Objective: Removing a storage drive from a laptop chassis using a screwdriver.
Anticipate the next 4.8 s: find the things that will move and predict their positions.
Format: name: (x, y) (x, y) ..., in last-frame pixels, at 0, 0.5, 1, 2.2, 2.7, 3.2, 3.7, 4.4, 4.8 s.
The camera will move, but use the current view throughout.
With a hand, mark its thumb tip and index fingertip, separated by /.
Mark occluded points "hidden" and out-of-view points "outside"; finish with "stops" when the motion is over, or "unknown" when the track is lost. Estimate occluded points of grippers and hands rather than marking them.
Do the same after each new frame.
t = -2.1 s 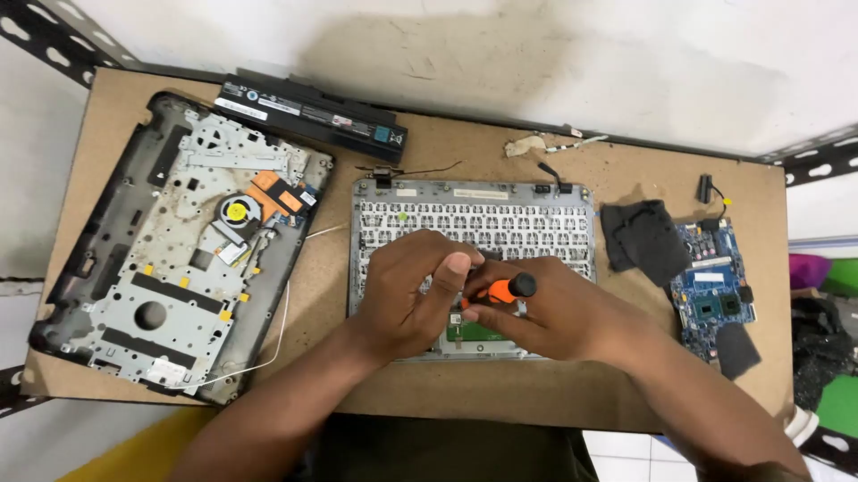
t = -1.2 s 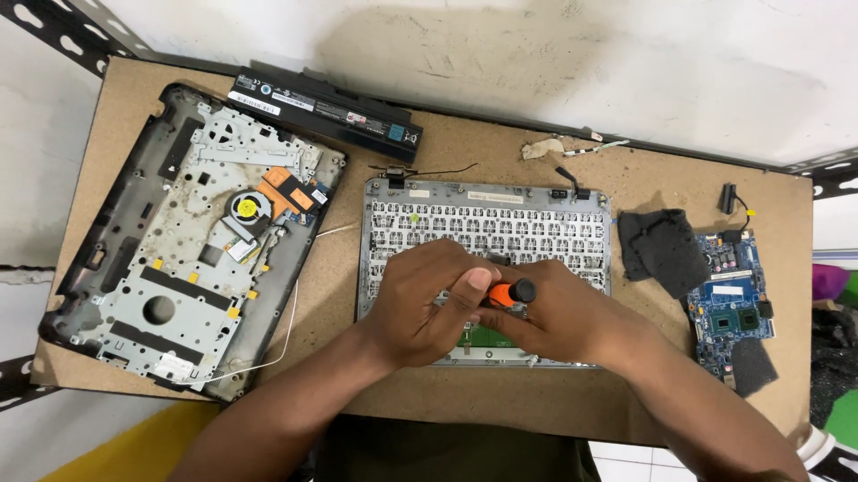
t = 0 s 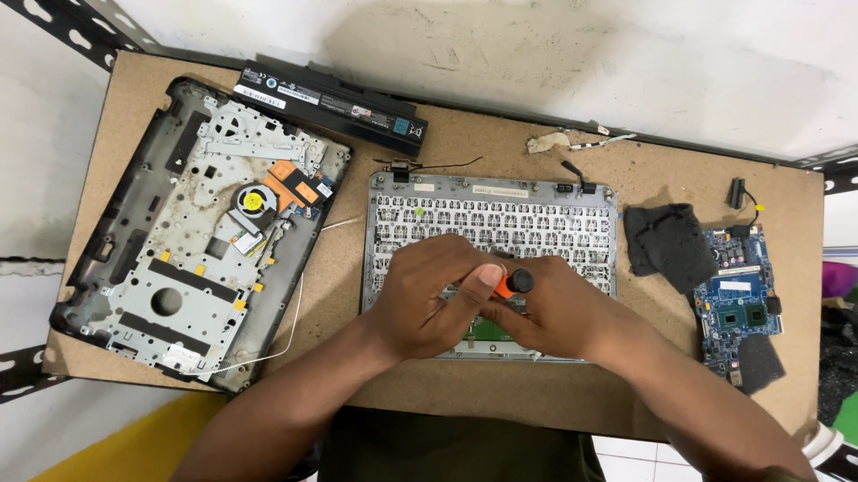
orange and black screwdriver: (507, 285) (486, 293) (483, 297) (498, 306) (491, 301) (492, 303) (495, 303) (504, 305) (504, 305)
left hand: (494, 265)/(514, 275) (520, 290)/(516, 281) (505, 286)/(539, 272) (502, 292)/(540, 261) (499, 288)/(535, 251) (498, 290)/(528, 222) (503, 292)/(529, 218) (512, 299)/(526, 216) (510, 302)/(513, 198)
right hand: (478, 308)/(499, 311) (480, 301)/(477, 298) (466, 301)/(474, 301) (486, 311)/(464, 306) (478, 315)/(461, 282) (476, 315)/(473, 292) (479, 316)/(471, 289) (486, 316)/(481, 291) (481, 324)/(487, 294)

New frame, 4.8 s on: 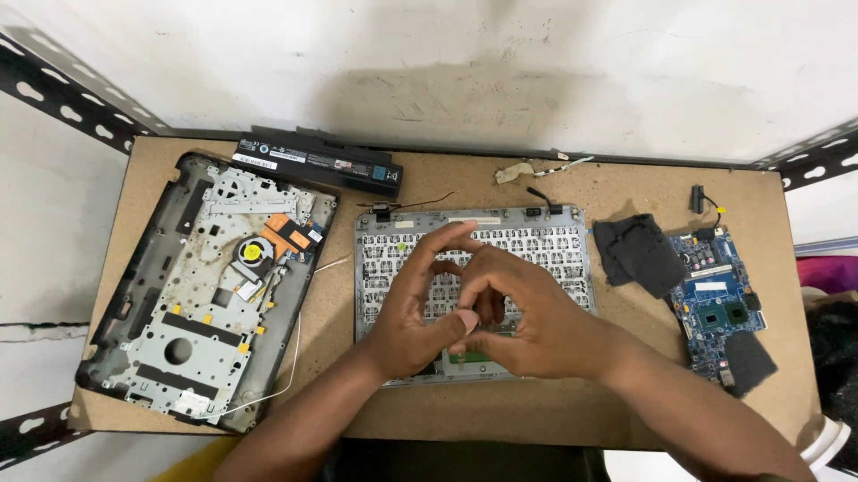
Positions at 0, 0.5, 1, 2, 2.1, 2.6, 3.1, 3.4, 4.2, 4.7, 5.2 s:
left hand: (475, 317)/(471, 225) (479, 318)/(476, 222) (474, 318)/(479, 224) (482, 317)/(483, 233) (485, 319)/(485, 235) (486, 317)/(486, 235) (486, 321)/(485, 237) (484, 318)/(484, 239) (490, 325)/(478, 224) (492, 336)/(484, 235) (495, 340)/(484, 230)
right hand: (451, 339)/(453, 312) (466, 331)/(434, 307) (462, 336)/(422, 301) (465, 328)/(455, 294) (467, 329)/(449, 303) (461, 326)/(454, 309) (467, 326)/(449, 300) (464, 337)/(437, 298) (475, 318)/(448, 303) (465, 329)/(449, 324) (474, 324)/(433, 315)

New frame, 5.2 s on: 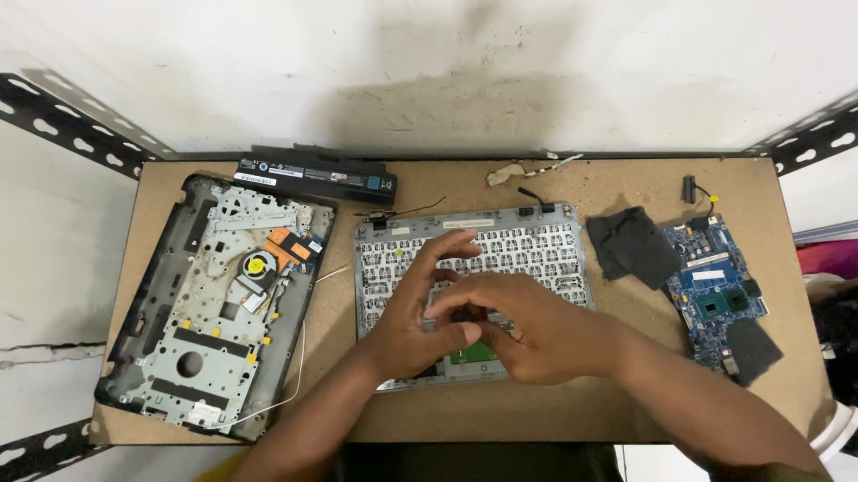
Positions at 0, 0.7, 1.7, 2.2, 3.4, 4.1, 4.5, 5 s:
left hand: (486, 336)/(472, 231) (485, 337)/(474, 239) (485, 333)/(475, 236) (485, 335)/(474, 233) (478, 337)/(473, 237) (481, 342)/(470, 234) (474, 324)/(465, 238) (453, 285)/(452, 241)
right hand: (465, 322)/(424, 315) (464, 324)/(418, 308) (468, 333)/(441, 318) (468, 337)/(430, 319) (455, 334)/(430, 316) (454, 337)/(427, 321) (457, 330)/(435, 295) (462, 328)/(435, 291)

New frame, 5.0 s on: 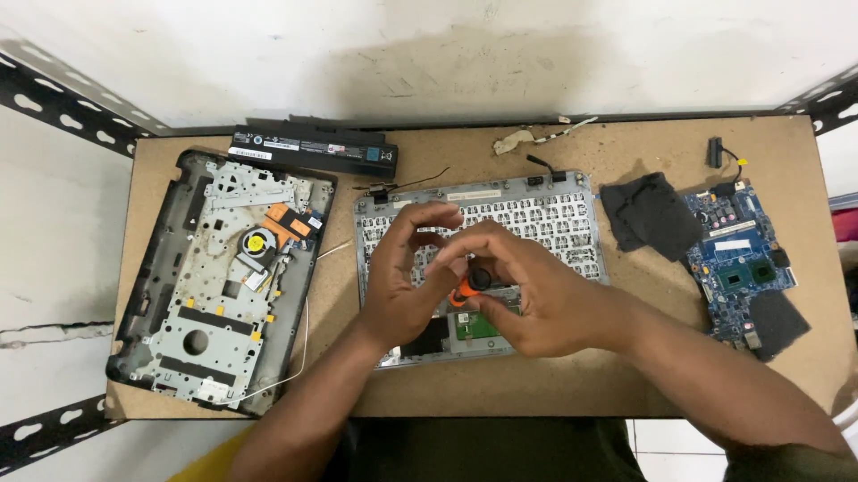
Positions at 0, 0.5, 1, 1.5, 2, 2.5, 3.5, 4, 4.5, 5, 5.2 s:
orange and black screwdriver: (468, 287) (474, 281) (465, 288) (463, 285) (464, 285) (464, 287) (484, 264) (532, 225) (560, 212) (534, 267) (533, 270)
left hand: (458, 259)/(456, 213) (473, 289)/(442, 234) (481, 301)/(464, 269) (473, 294)/(473, 276) (470, 291)/(474, 275) (469, 295)/(470, 275) (432, 254)/(445, 238) (497, 293)/(495, 270) (489, 276)/(492, 270) (481, 281)/(489, 279) (485, 293)/(488, 282)
right hand: (467, 304)/(438, 266) (458, 302)/(424, 232) (466, 307)/(448, 248) (452, 301)/(439, 249) (456, 301)/(438, 249) (456, 305)/(426, 248) (484, 284)/(472, 219) (529, 237)/(544, 172) (557, 212)/(540, 164) (492, 286)/(477, 279) (490, 293)/(482, 284)

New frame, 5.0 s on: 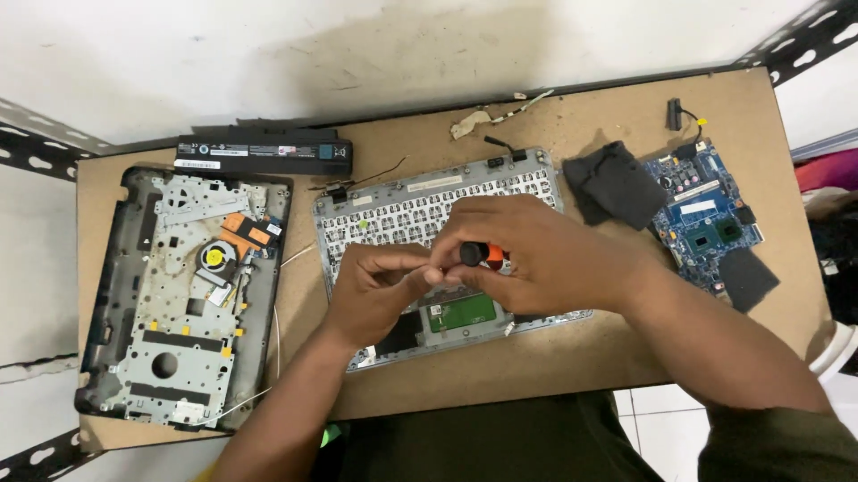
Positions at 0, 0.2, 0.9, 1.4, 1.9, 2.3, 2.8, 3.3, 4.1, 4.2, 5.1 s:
orange and black screwdriver: (488, 256) (488, 259) (558, 224) (629, 256) (632, 256) (647, 227) (617, 226) (576, 229) (603, 220) (605, 217) (614, 219)
left hand: (440, 275)/(450, 271) (445, 287)/(449, 274) (452, 268)/(464, 255) (455, 267)/(460, 254) (456, 270)/(461, 255) (460, 275)/(461, 251) (455, 275)/(459, 249) (454, 273)/(459, 262) (456, 269)/(461, 268) (456, 269)/(459, 267) (377, 260)/(371, 279)
right hand: (446, 281)/(433, 274) (445, 287)/(439, 279) (537, 247)/(541, 258) (618, 274)/(622, 288) (623, 267)/(605, 277) (652, 224)/(617, 250) (585, 188)/(584, 231) (529, 233)/(529, 248) (560, 191)/(557, 190) (563, 180)/(562, 182) (587, 168)/(577, 170)

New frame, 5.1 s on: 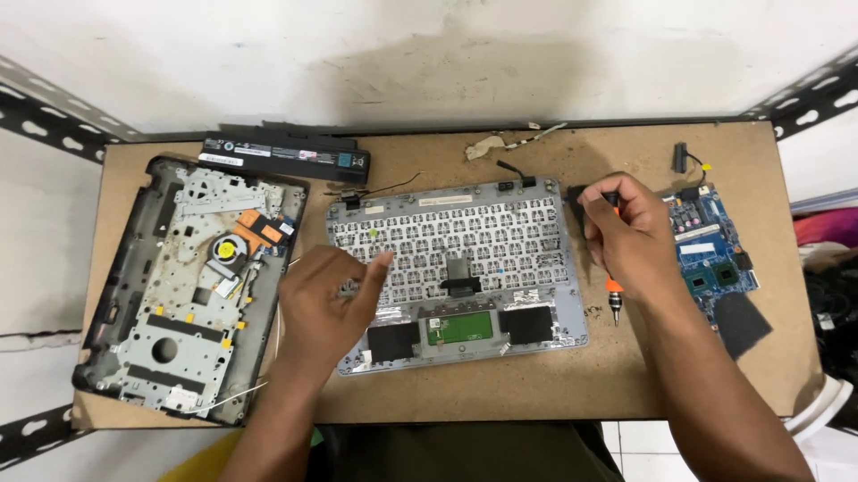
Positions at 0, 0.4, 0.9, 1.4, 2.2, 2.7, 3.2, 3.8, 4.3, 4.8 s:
orange and black screwdriver: (613, 248) (587, 257) (592, 262) (590, 267) (514, 301) (508, 321) (487, 370) (504, 380) (514, 368) (501, 378)
left hand: (383, 264)/(375, 282) (372, 282)/(367, 278) (367, 281)/(370, 271) (372, 284)/(368, 273) (455, 357)/(436, 333) (455, 354)/(435, 335) stops
right hand: (592, 197)/(582, 198) (545, 238)/(551, 249) (543, 233)/(570, 251) (537, 250)/(557, 271) (504, 308)/(525, 277) (493, 333)/(502, 315) (485, 410)/(495, 409) (515, 427)/(521, 425) (529, 415)/(545, 419) (512, 407)/(530, 422)

